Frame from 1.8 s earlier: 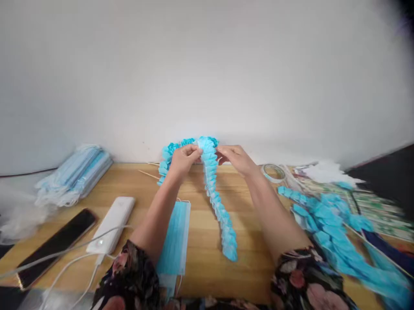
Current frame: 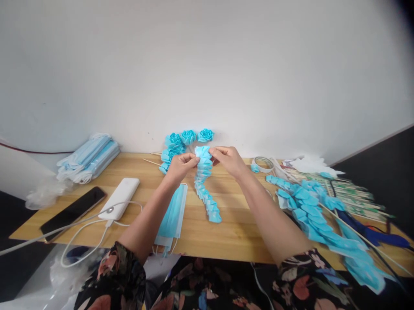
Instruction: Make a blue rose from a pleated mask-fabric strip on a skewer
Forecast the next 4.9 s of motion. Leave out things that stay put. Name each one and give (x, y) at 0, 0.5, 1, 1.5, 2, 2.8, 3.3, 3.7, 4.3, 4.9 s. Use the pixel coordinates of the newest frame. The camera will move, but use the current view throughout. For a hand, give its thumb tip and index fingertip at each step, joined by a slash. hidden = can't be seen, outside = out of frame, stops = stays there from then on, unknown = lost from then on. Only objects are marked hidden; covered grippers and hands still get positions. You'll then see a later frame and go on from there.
pleated blue fabric strip: (204, 164) (206, 165) (205, 165) (205, 169) (203, 168) (201, 169) (218, 183) (222, 183) stops
left hand: (201, 158)/(197, 164) (203, 157)/(200, 164) (201, 154)/(197, 159) (201, 161)/(198, 168) (195, 157)/(194, 161) (190, 154)/(191, 156) (205, 177)/(207, 178) (204, 176)/(202, 184) (213, 203)/(214, 207) (218, 229)/(212, 241)
right hand: (208, 151)/(209, 160) (208, 155)/(208, 160) (210, 151)/(206, 157) (206, 159)/(208, 165) (210, 170)/(203, 168) (216, 167)/(200, 176) (229, 181)/(223, 186) (228, 179)/(223, 183) (236, 222)/(240, 225) (231, 238)/(231, 242)

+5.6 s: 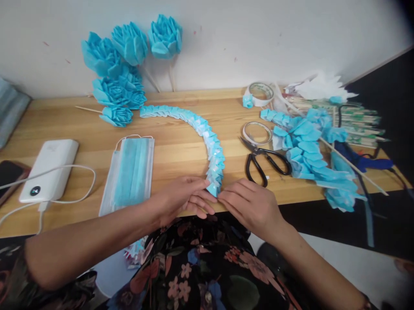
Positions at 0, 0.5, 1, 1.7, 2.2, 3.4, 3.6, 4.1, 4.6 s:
pleated blue fabric strip: (204, 129) (209, 130) (210, 130) (205, 128) (205, 129) (195, 123) stops
left hand: (216, 180)/(213, 193) (215, 184)/(208, 194) (201, 195)/(192, 212) (207, 184)/(205, 184) (208, 184)/(206, 185) (173, 170)/(171, 177) (160, 170)/(160, 175) (156, 186)/(162, 183) (149, 184)/(154, 182)
right hand: (225, 198)/(219, 201) (228, 206)/(218, 193) (216, 194)/(211, 186) (213, 196)/(210, 185) (229, 199)/(222, 193) (231, 195)/(222, 184) (220, 199)/(211, 191) (180, 209)/(174, 205) (225, 197)/(219, 192)

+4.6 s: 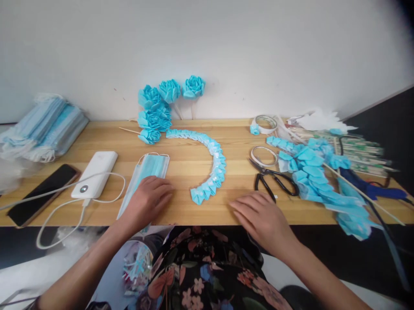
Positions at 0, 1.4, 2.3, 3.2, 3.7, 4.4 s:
pleated blue fabric strip: (211, 145) (210, 143) (215, 147) (209, 151) (188, 146) (160, 151)
flat blue face mask: (146, 175) (146, 175) (146, 175) (146, 175) (143, 190) (143, 190)
left hand: (170, 192)/(174, 191) (193, 166)/(202, 156) (186, 138)/(191, 126) (161, 159)/(172, 152) (162, 191)/(169, 185) (162, 191)/(168, 186)
right hand: (236, 209)/(230, 205) (220, 201)/(220, 180) (234, 193)/(231, 171) (240, 190)/(233, 168) (186, 155)/(178, 140) (158, 155)/(151, 146)

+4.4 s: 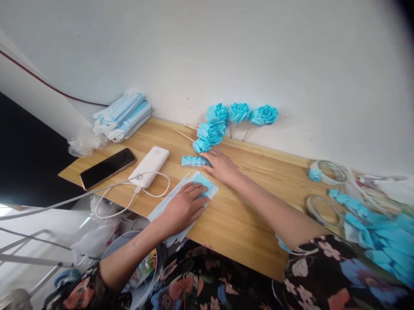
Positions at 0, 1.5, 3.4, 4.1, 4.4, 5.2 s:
pleated blue fabric strip: (204, 162) (248, 182) (229, 164) stops
flat blue face mask: (184, 196) (189, 206) (160, 121) (162, 127) stops
wooden skewer: outside outside outside outside outside (305, 220)
left hand: (204, 206)/(209, 202) (243, 183)/(250, 179) (158, 124)/(155, 114) unknown
right hand: (203, 166)/(199, 155) (272, 232)/(280, 207) unknown

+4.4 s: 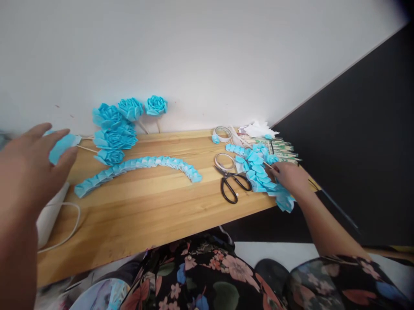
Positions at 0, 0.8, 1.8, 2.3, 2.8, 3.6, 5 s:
wooden skewer: (277, 172) (190, 185) (168, 193) (168, 191) (169, 193) (169, 193) (167, 197)
left hand: (76, 151)/(68, 133) (182, 199)/(188, 189) (151, 211)/(159, 204) stops
right hand: (272, 169)/(275, 173) (190, 176)/(194, 176) (181, 178)/(176, 180) (183, 176)/(175, 180) (182, 174)/(176, 181) (181, 176)/(176, 180) (183, 178)/(181, 187)

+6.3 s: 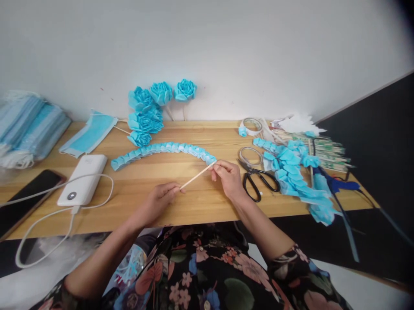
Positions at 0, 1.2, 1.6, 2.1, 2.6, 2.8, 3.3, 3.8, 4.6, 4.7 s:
pleated blue fabric strip: (168, 147) (168, 147) (168, 147) (168, 147) (168, 147) (168, 147) (168, 147) (168, 147) (168, 147) (178, 144)
wooden skewer: (192, 180) (200, 164) (200, 150) (189, 148) (190, 149) stops
thin tape ring: (250, 157) (250, 157) (250, 157) (250, 157) (250, 157) (249, 156) (246, 142) stops
black-handled scissors: (256, 178) (256, 178) (256, 178) (256, 178) (256, 178) (256, 178) (256, 178) (241, 184) (243, 167) (244, 173)
left hand: (180, 188)/(183, 195) (192, 170)/(192, 172) (193, 156)/(195, 160) (185, 154)/(188, 157) (186, 154)/(188, 158) (187, 155)/(189, 160) (185, 154)/(185, 159) stops
right hand: (213, 166)/(208, 172) (221, 156)/(218, 168) (213, 172)/(212, 185) (284, 251)/(268, 240) (264, 182)/(255, 176) (253, 164)/(246, 160) (256, 152)/(250, 150) (241, 185)/(238, 169) (236, 161)/(236, 147) (228, 159)/(225, 142)

